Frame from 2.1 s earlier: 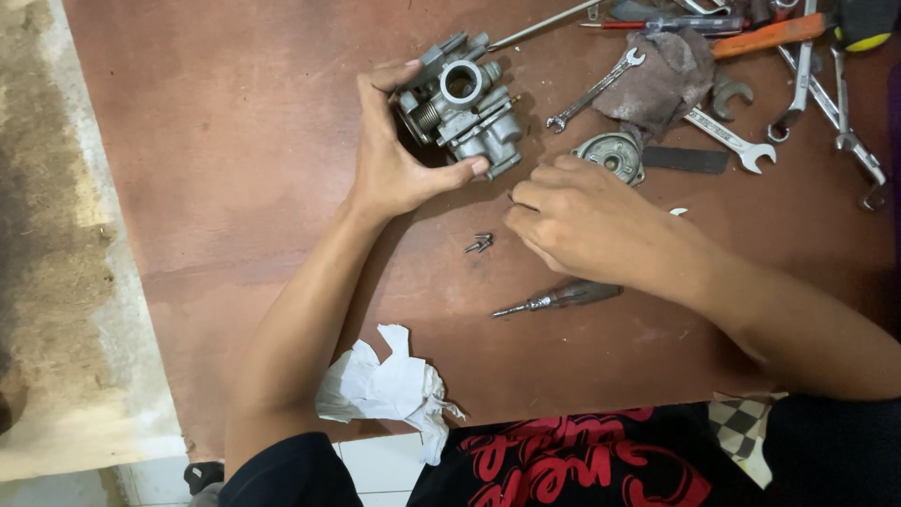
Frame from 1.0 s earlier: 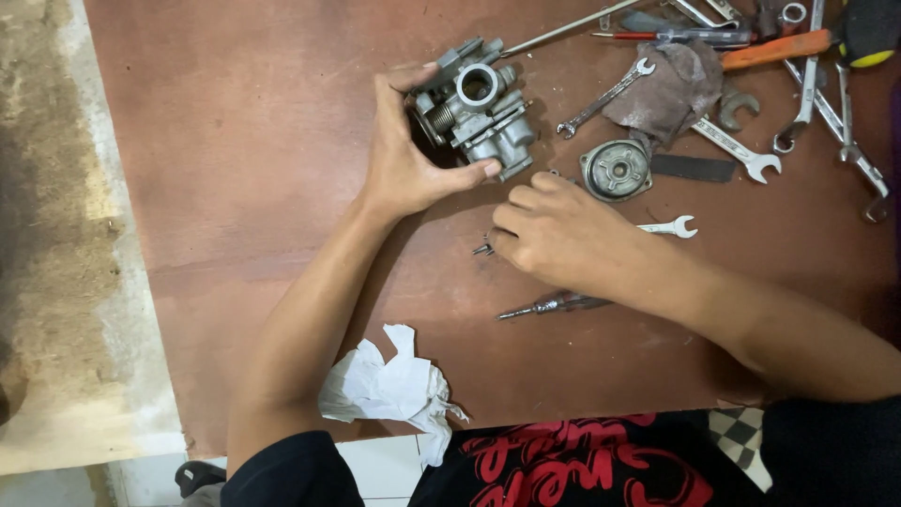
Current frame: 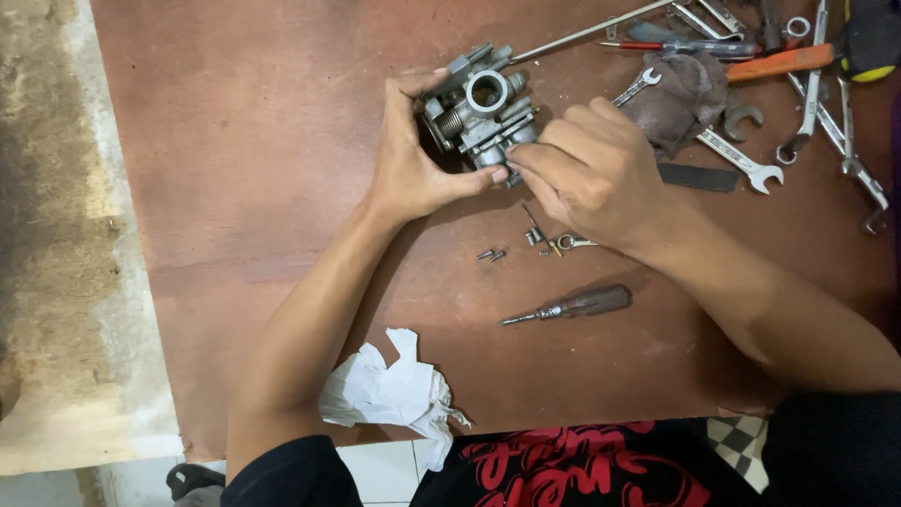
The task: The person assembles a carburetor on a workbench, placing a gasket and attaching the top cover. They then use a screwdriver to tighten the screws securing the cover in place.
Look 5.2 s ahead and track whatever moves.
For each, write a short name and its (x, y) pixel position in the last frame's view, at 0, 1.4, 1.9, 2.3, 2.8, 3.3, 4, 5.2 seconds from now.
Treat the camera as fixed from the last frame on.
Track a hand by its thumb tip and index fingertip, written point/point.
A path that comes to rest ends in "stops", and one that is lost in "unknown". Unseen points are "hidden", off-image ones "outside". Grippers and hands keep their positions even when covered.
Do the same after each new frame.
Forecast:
gray metal carburetor: (481, 113) (484, 109) (482, 108) (480, 109) (479, 110) (476, 112) (469, 109) (456, 91)
dirty gray rag: (680, 99) (680, 99) (680, 99) (680, 99) (680, 99) (686, 123) (679, 127) (665, 53)
left hand: (500, 174)/(439, 75) (503, 163)/(434, 72) (502, 162)/(433, 75) (502, 163)/(430, 76) (502, 165)/(428, 76) (498, 167)/(427, 78) (494, 159)/(417, 80) (485, 140)/(405, 65)
right hand: (517, 150)/(515, 152) (660, 157)/(655, 145) (704, 50)/(695, 34) (799, 58)/(809, 43) (756, 88)/(780, 61) (744, 136)/(740, 103) (719, 102)/(738, 58) (718, 28)/(761, 34)

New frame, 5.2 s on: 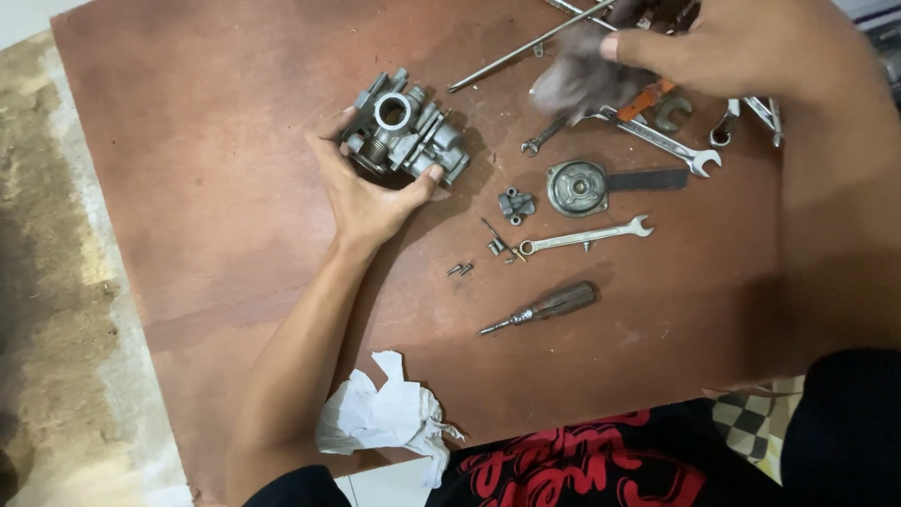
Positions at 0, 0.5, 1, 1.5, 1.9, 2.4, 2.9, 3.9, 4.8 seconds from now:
short dark-handled screwdriver: (541, 308) (541, 308) (541, 308) (530, 320) (532, 182) (510, 161) (504, 157) (497, 166) (548, 190)
dirty gray rag: (580, 76) (548, 97) stops
right hand: (627, 47)/(668, 47) (772, 16)/(761, 21) (601, 128)/(594, 107) (556, 315)/(543, 300) (555, 198)/(551, 176) (518, 180)/(532, 154) (520, 170)/(504, 151) (497, 166)/(495, 160) (555, 192)/(560, 174)

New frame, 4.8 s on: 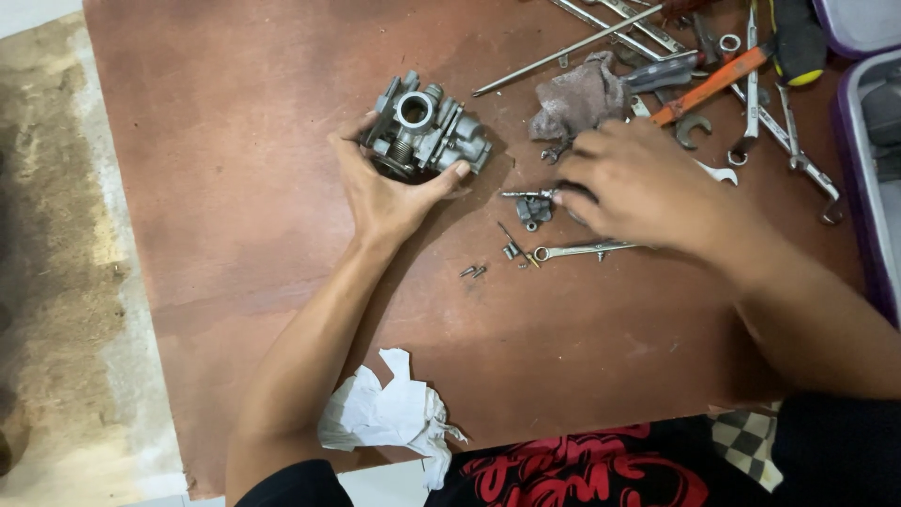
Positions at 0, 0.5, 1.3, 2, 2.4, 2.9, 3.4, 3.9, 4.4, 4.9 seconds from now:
gray metal carburetor: (425, 130) (426, 129) (423, 128) (398, 117) stops
long screwdriver with red and black handle: (608, 31) (599, 40) (608, 119) (614, 127) stops
left hand: (469, 171)/(381, 121) (461, 165)/(373, 117) (462, 163)/(375, 118) (441, 145)/(345, 110) stops
right hand: (569, 198)/(575, 181) (569, 63)/(566, 38) (558, 121)/(543, 114) (553, 122)/(539, 112) (546, 120)/(535, 112) (533, 124)/(546, 126) (534, 122)/(546, 129) (522, 123)/(531, 127) (516, 120)/(522, 122) (495, 121)/(510, 118)

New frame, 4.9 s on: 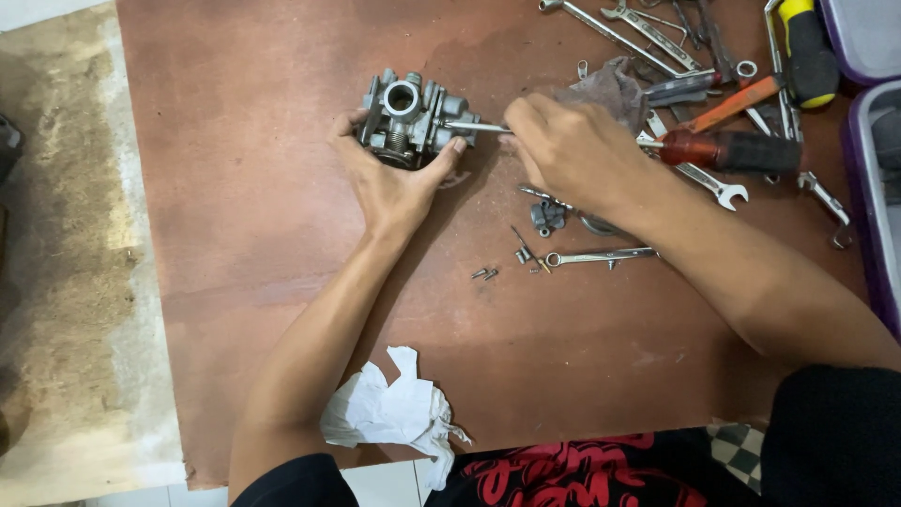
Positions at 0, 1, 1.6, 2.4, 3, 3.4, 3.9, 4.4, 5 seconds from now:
long screwdriver with red and black handle: (622, 141) (623, 143) (620, 132) (618, 134) (614, 147) (607, 151) (626, 97) (719, 85) (594, 93)
right hand: (511, 130)/(525, 128) (493, 138)/(505, 123) (504, 119)/(502, 126) (496, 124)/(504, 136) (491, 131)/(482, 111) (490, 131)/(486, 131) (569, 71)/(556, 51) outside (604, 143)/(598, 82)

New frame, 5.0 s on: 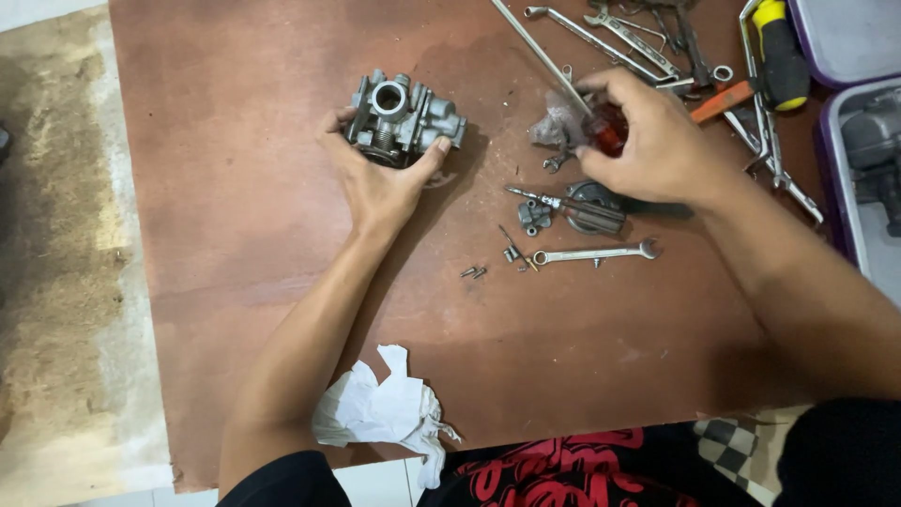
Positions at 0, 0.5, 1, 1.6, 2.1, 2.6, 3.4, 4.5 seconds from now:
gray metal carburetor: (405, 120) (340, 108) (333, 105) (421, 8) stops
long screwdriver with red and black handle: (577, 101) (513, 131) (535, 147) (592, 118) (599, 101) (600, 94) (604, 86) (604, 83)
left hand: (437, 146)/(351, 111) (382, 129)/(289, 98) (377, 124)/(283, 90) (454, 39)/outside (462, 35)/outside stops
right hand: (587, 149)/(581, 91) (589, 192)/(551, 125) (604, 201)/(583, 151) (665, 195)/(660, 121) (668, 175)/(666, 109) (671, 160)/(667, 102) (674, 126)/(685, 93) (681, 130)/(692, 78)

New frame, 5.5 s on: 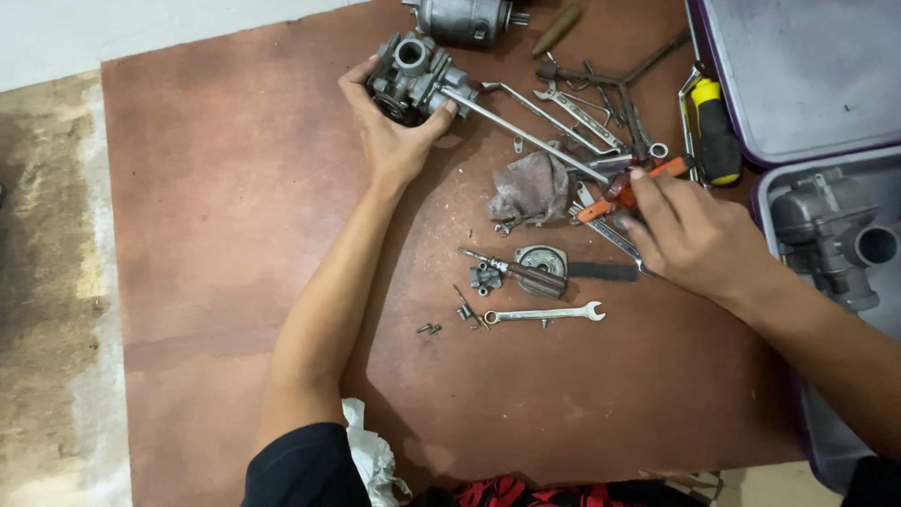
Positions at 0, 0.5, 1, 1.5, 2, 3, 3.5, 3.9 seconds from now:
long screwdriver with red and black handle: (569, 159) (566, 161) (565, 160) (568, 165) (570, 164) (589, 198) (551, 177) (538, 199)
left hand: (450, 106)/(372, 61) (450, 106)/(375, 62) (451, 104)/(374, 60) (449, 107)/(376, 62) (450, 106)/(376, 61) (455, 106)/(383, 55) (454, 110)/(385, 54) (418, 93)/(386, 52)
right hand: (635, 208)/(641, 169) (638, 230)/(627, 190) (633, 215)/(634, 171) (643, 220)/(634, 188) (646, 206)/(625, 197) (668, 232)/(660, 192) (578, 194)/(572, 156) (486, 126)/(461, 89)

